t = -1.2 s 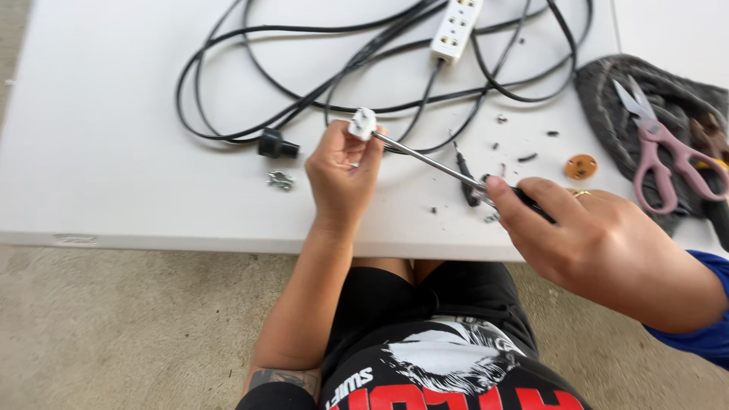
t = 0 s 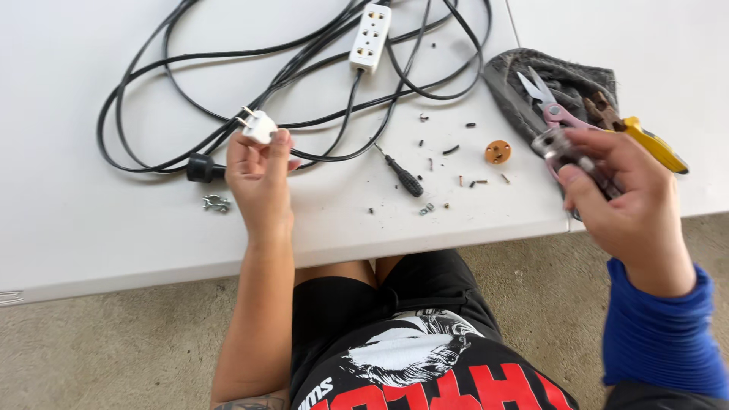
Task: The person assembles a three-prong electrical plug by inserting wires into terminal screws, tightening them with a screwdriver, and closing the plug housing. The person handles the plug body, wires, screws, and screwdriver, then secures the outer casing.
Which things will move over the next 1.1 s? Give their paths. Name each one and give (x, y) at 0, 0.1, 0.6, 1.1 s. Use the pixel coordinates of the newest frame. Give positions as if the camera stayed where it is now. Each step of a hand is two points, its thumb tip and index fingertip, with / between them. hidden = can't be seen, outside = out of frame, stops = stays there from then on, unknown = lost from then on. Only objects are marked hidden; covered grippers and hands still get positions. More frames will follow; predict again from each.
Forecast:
long screwdriver with clear handle: (547, 139) (567, 136) (500, 143) (500, 143)
right hand: (563, 175)/(565, 139) (571, 172)/(583, 141) (534, 170)/(553, 150) (546, 142)/(567, 114)

